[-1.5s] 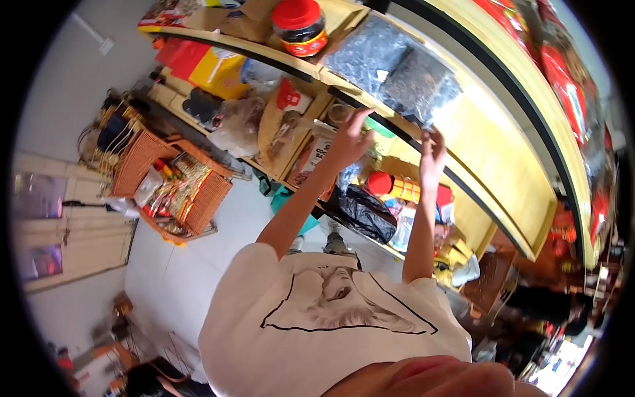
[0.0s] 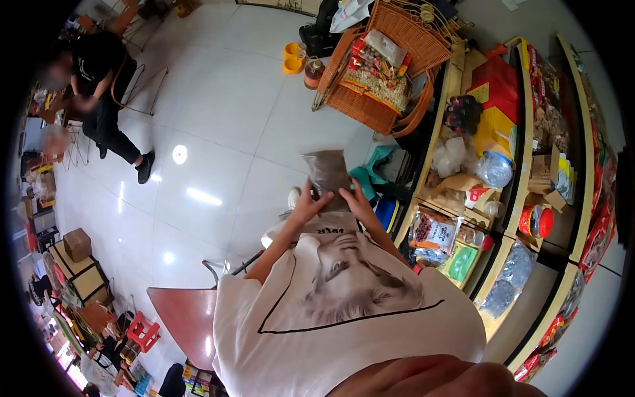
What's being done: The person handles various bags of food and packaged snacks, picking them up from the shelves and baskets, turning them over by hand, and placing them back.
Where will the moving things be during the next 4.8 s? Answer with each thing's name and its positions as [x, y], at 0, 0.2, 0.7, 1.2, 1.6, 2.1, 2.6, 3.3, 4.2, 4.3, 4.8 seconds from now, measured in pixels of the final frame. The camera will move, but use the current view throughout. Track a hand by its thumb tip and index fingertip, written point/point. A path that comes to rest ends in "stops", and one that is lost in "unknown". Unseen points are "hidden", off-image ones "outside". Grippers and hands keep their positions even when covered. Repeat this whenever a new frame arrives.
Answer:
small clear bag of dark brown food: [328, 177] [356, 159] [409, 99] [409, 88] stops
left hand: [332, 194]/[318, 177] [358, 183]/[342, 156] [409, 108]/[409, 88] [399, 101]/[399, 93] [374, 117]/[371, 117] [332, 97]/[331, 96] [323, 141]/[320, 140] [322, 195]/[324, 190] [467, 297]/[475, 295] [481, 306]/[491, 304] [485, 305]/[497, 298]
right hand: [340, 191]/[347, 180] [360, 169]/[369, 163] [412, 98]/[424, 102] [418, 98]/[426, 95] [382, 172]/[386, 174] [304, 190]/[303, 192] [299, 212]/[301, 211] [251, 248]/[251, 244] [469, 333]/[470, 335] [482, 327]/[480, 332] [490, 310]/[496, 311]

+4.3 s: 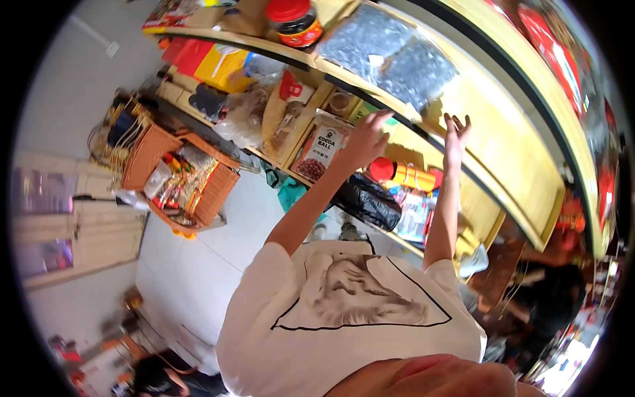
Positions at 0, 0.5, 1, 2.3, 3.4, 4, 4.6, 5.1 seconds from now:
medium clear bag of gray wrapped snacks: [418, 72] [417, 72] [389, 89] [196, 213] [210, 195] stops
left hand: [389, 135]/[391, 115] [410, 110]/[404, 86] [402, 132]/[394, 117] [184, 237]/[190, 237] [202, 239]/[206, 238] [203, 222]/[204, 222] [312, 296]/[318, 290] [317, 224]/[316, 221]
right hand: [449, 117]/[465, 116] [434, 91]/[438, 79] [382, 125]/[383, 109] [209, 219]/[209, 220] [227, 219]/[226, 218] [236, 246]/[240, 238] [309, 329]/[311, 327] [332, 281]/[337, 278]

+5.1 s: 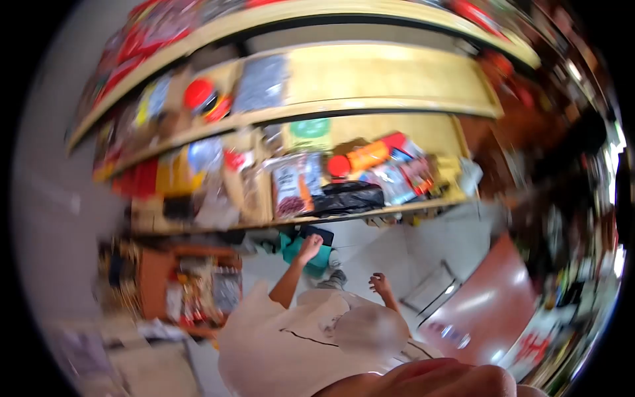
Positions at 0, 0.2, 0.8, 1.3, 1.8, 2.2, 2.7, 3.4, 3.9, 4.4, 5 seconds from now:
large clear bag of gray wrapped snacks: [261, 83] [261, 83] [258, 88] [256, 85] [232, 94] [240, 226] [287, 360] [239, 342] [209, 311] [194, 295] [210, 291]
left hand: [322, 239]/[319, 238] [292, 216]/[291, 216] [260, 126]/[257, 124] [258, 99]/[251, 101] [235, 127]/[225, 127] [266, 272]/[244, 265] [317, 370]/[304, 368] [260, 354]/[257, 355] [218, 327]/[218, 326] [202, 309]/[200, 310] [206, 307]/[206, 308]
right hand: [370, 277]/[373, 273] [360, 237]/[359, 231] [281, 86]/[275, 81] [252, 89]/[245, 81] [244, 106]/[238, 97] [275, 190]/[263, 179] [284, 315]/[275, 327] [245, 310]/[241, 314] [219, 282]/[217, 285] [209, 282]/[208, 282] [225, 293]/[231, 292]

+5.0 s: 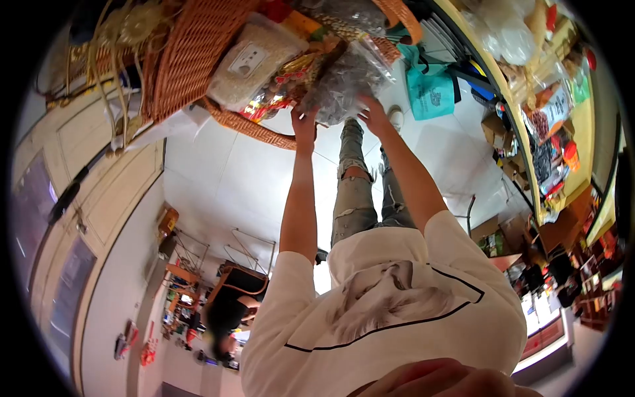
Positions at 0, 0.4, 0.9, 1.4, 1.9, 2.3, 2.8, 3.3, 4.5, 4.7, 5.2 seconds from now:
medium clear bag of gray wrapped snacks: [345, 77] [345, 77] [345, 77] [345, 77] [345, 77] [345, 77] [345, 77] [345, 77] [345, 77] [350, 77] [346, 91]
large clear bag of gray wrapped snacks: [346, 82] [359, 94] [465, 173] [546, 232] [587, 217] hidden hidden hidden hidden hidden hidden
left hand: [317, 107]/[303, 100] [326, 129]/[321, 120] [430, 206]/[426, 186] [520, 262]/[528, 246] [566, 240]/[573, 227] unknown
right hand: [362, 96]/[362, 93] [378, 109]/[374, 101] [465, 191]/[460, 178] [536, 244]/[539, 228] [579, 234]/[583, 219] unknown

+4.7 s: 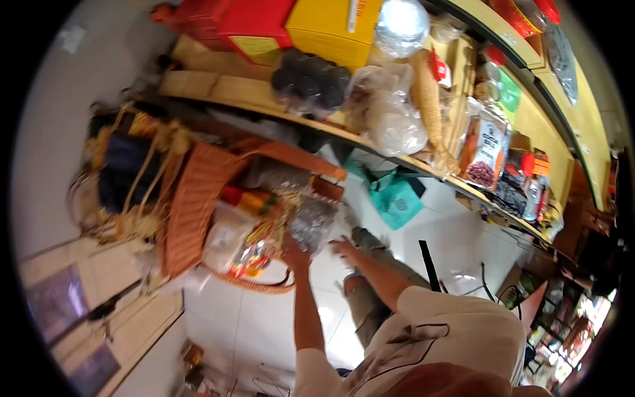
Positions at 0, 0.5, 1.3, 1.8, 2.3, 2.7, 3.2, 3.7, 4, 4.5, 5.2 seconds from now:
medium clear bag of gray wrapped snacks: [311, 224] [313, 236] [454, 316] [509, 297] [562, 234] [600, 123] hidden hidden hidden hidden [574, 89]
left hand: [310, 244]/[289, 232] [306, 249]/[291, 234] [450, 357]/[461, 340] [500, 343]/[516, 324] [563, 283]/[573, 255] [610, 145]/[608, 121] [571, 136]/[569, 122] [447, 309]/[436, 308] [433, 365]/[431, 364] [373, 353]/[365, 351] [276, 306]/[267, 303]
right hand: [331, 241]/[333, 236] [320, 248]/[323, 239] [452, 342]/[457, 326] [512, 324]/[519, 306] [571, 260]/[573, 237] [615, 141]/[611, 129] [577, 85]/[579, 75] [486, 304]/[478, 294] [429, 318]/[422, 307] [323, 282]/[324, 255] [246, 256]/[252, 243]

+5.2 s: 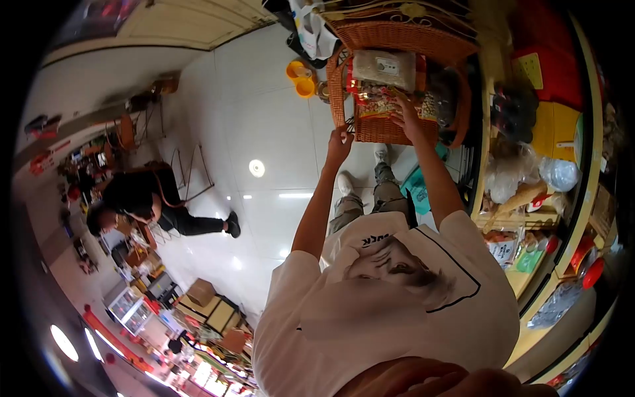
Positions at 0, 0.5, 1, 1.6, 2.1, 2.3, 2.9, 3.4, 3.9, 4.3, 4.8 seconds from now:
clear bag of pale grains with white label: [384, 68] [386, 65] [386, 98] [346, 313] [372, 321] [402, 314] [460, 342] [515, 349] [510, 350] stops
left hand: [352, 134]/[346, 125] [362, 67]/[357, 67] [339, 106]/[346, 98] [336, 315]/[352, 308] [363, 325]/[376, 317] [395, 316]/[405, 308] [454, 341]/[462, 336] [506, 349]/[513, 349] [470, 301]/[475, 298] [276, 268]/[275, 263] [335, 228]/[334, 222]
right hand: [396, 95]/[398, 94] [382, 68]/[380, 72] [381, 112]/[387, 107] [336, 320]/[347, 318] [364, 326]/[370, 325] [396, 323]/[402, 320] [452, 348]/[456, 345] [509, 349]/[513, 346] [499, 330]/[505, 330] [406, 282]/[405, 272] [402, 180]/[394, 176]

